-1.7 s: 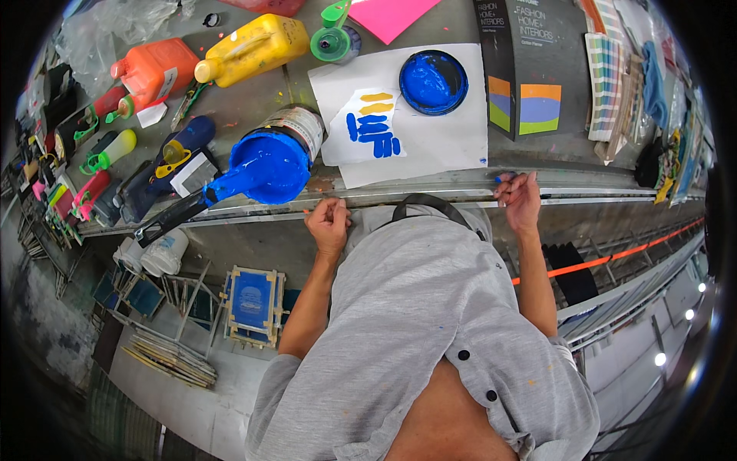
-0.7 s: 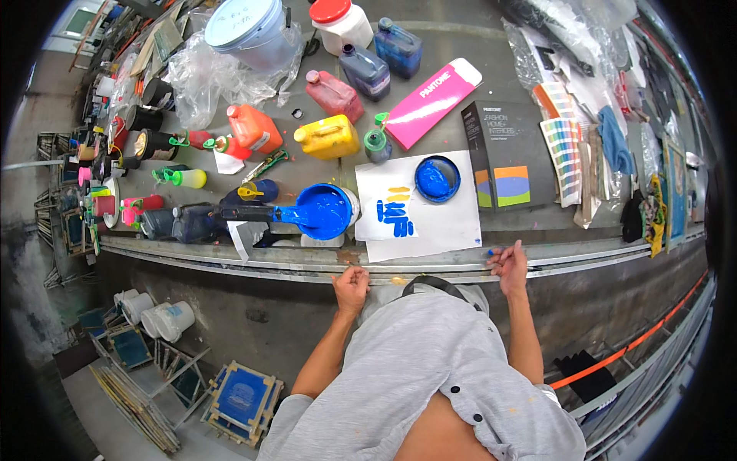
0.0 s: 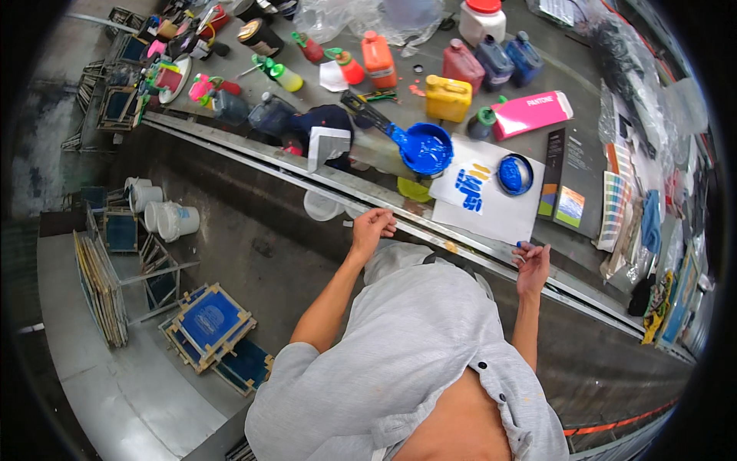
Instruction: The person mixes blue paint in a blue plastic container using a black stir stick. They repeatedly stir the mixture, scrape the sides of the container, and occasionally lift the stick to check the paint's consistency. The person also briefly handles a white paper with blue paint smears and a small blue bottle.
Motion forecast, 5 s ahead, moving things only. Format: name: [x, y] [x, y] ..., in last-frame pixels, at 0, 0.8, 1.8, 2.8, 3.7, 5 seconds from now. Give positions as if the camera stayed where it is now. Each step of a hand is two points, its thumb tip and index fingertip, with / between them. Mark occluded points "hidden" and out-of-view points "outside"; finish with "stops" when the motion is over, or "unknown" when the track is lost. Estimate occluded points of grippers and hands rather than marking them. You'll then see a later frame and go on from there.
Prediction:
small blue pigment jug: [523, 59] [523, 59] hidden [521, 67] [548, 215] [468, 194]
small grey-blue jug cap: [522, 37] hidden hidden [522, 38] [548, 163] [357, 168]
left hand: [386, 214]/[391, 213] [304, 128]/[303, 131] [305, 128]/[307, 129] [272, 99]/[263, 98] [506, 163]/[522, 146] [360, 184]/[364, 172]
right hand: [547, 246]/[529, 255] [315, 130]/[312, 143] [315, 120]/[309, 135] [537, 60]/[543, 61] [570, 204]/[574, 202] [474, 197]/[480, 200]

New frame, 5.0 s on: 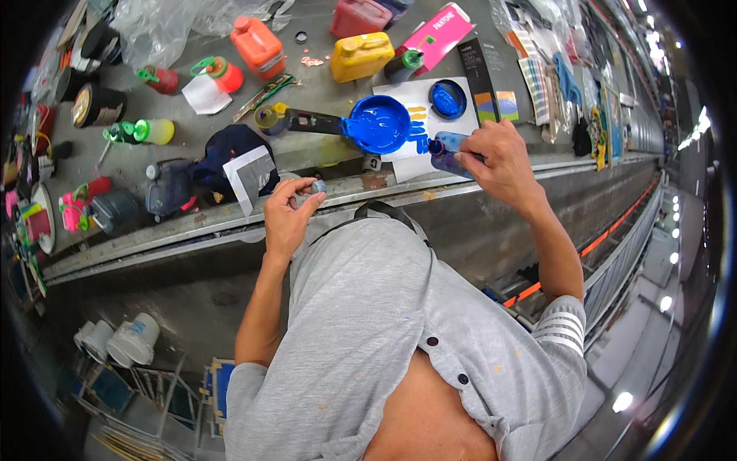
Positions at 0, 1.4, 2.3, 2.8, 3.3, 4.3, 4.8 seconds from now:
small blue pigment jug: [454, 154] [484, 155] [469, 146] [465, 153] [439, 133] [427, 122] [423, 123]
small grey-blue jug cap: [318, 187] [320, 186] [319, 191] [325, 176] [317, 169] stops
left hand: [322, 197]/[315, 181] [324, 196]/[317, 181] [323, 200]/[317, 187] [328, 185]/[321, 172] [322, 177]/[312, 166] [322, 171]/[313, 158] [322, 172]/[312, 159]
right hand: [464, 156]/[470, 156] [516, 155]/[515, 160] [498, 147]/[498, 153] [475, 149]/[482, 148] [451, 133]/[462, 133] [438, 122]/[445, 121] [434, 121]/[441, 119]

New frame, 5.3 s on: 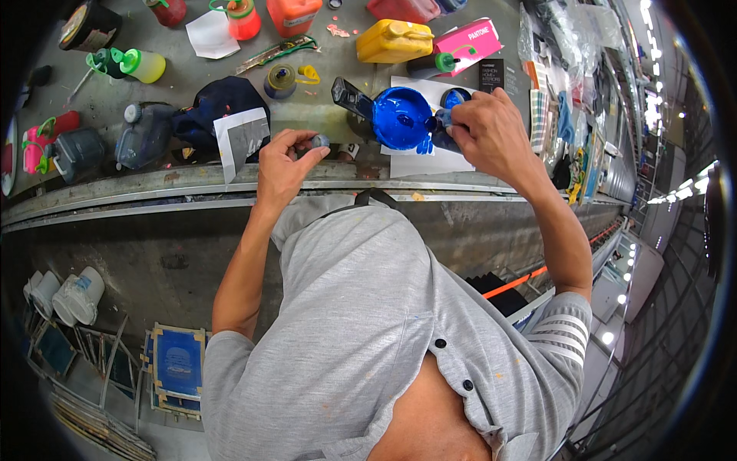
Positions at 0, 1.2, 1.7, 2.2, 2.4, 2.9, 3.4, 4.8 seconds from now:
small blue pigment jug: [447, 130] [449, 131] [478, 138] [509, 142] [511, 150] [490, 166] [485, 159] outside
small grey-blue jug cap: [320, 142] [323, 140] [322, 142] [327, 157] [337, 172] [473, 149] [487, 147] outside
left hand: [323, 151]/[314, 135] [326, 150]/[317, 134] [325, 152]/[317, 135] [329, 168]/[322, 150] [337, 183]/[333, 163] [476, 162]/[472, 142] [495, 160]/[494, 142] [501, 134]/[503, 108]
right hand: [456, 129]/[468, 132] [459, 128]/[468, 130] [489, 130]/[497, 126] [553, 144]/[552, 145] [551, 158]/[549, 157] [504, 169]/[506, 165] [503, 164]/[510, 165] outside

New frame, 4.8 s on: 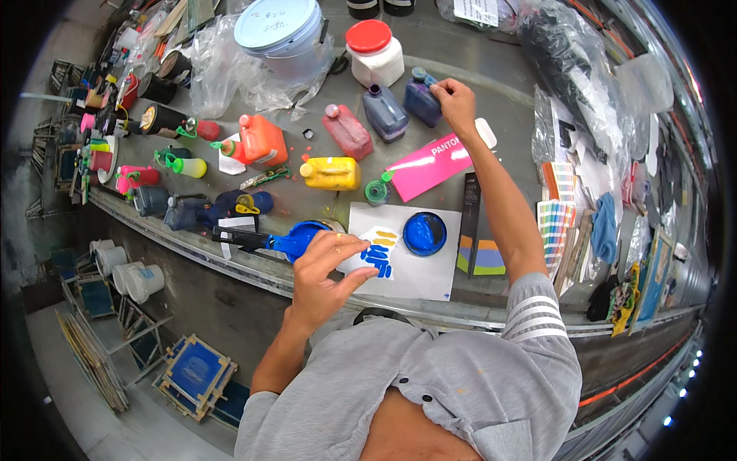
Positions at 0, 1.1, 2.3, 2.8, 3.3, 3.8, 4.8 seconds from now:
blue paint container: [309, 236] [309, 236] [313, 251] [305, 248] stops
black stir stick: [251, 240] [251, 240] [265, 237] [315, 251] [321, 243] [316, 255] [317, 251]
small blue pigment jug: [424, 100] [416, 100] [286, 165] stops
small grey-blue jug cap: [418, 74] [423, 75] [381, 89] [381, 89] hidden hidden hidden
left hand: [373, 273]/[367, 246] [382, 294]/[380, 275] [347, 262]/[330, 214] [343, 260]/[328, 214] stops
right hand: [433, 87]/[437, 89] [424, 80]/[426, 77] [258, 254]/[266, 244] [325, 215]/[327, 235] [339, 208]/[338, 233] [320, 228]/[321, 243] [335, 213]/[341, 242]

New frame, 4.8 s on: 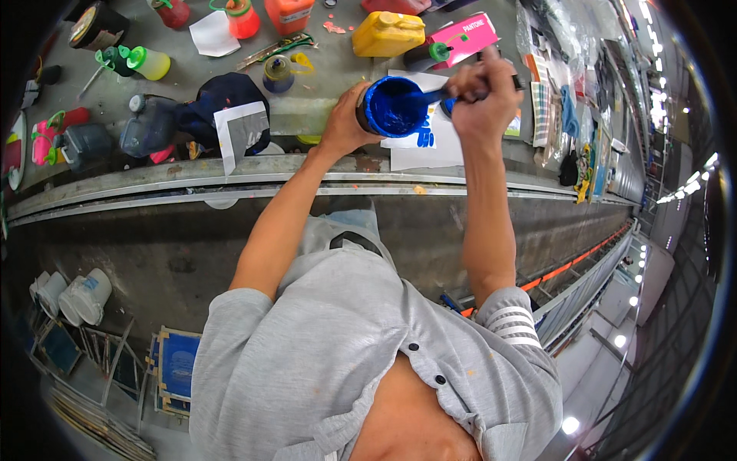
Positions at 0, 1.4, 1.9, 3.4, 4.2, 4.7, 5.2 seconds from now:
black stir stick: [463, 91] [456, 93] [445, 114] [460, 94] [457, 86] [433, 110] [429, 103]
right hand: [491, 52]/[488, 82] [477, 58]/[468, 83] [435, 83]/[435, 108] [500, 65]/[484, 89] [465, 55]/[463, 77] [400, 110]/[409, 117] [411, 94]/[415, 106]

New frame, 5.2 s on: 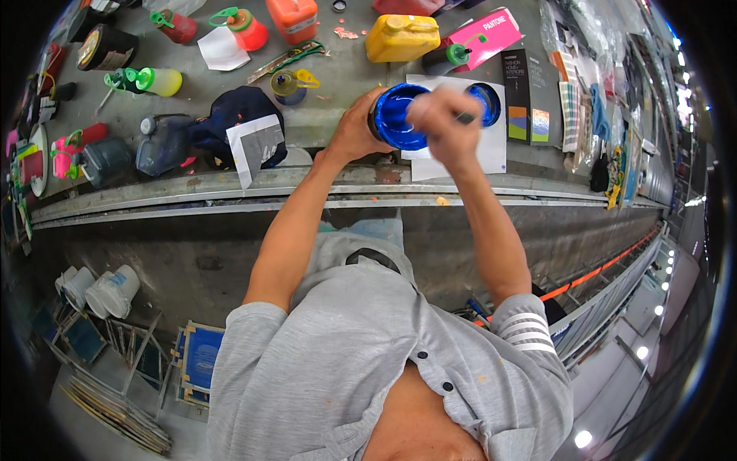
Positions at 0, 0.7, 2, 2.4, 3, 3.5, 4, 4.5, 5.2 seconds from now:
blue paint container: [398, 116] [383, 111] [400, 115] [406, 119] [405, 120] [403, 125] [397, 124] [408, 128] [378, 126]
black stir stick: [440, 116] [411, 124] [447, 103] [467, 88] [469, 89] [455, 110] [424, 132] [476, 111] [412, 100]
left hand: [398, 148]/[391, 90] [390, 146]/[384, 93] [398, 141]/[385, 89] [395, 145]/[385, 92] [394, 148]/[387, 94] [395, 151]/[387, 97] [390, 152]/[388, 100] [396, 152]/[389, 101] [387, 144]/[367, 95]
right hand: [421, 105]/[428, 118] [375, 141]/[405, 136] [419, 84]/[429, 99] [451, 73]/[454, 89] [459, 65]/[467, 85] [441, 98]/[446, 111] [390, 133]/[402, 137] [507, 72]/[495, 95] [372, 113]/[395, 112]

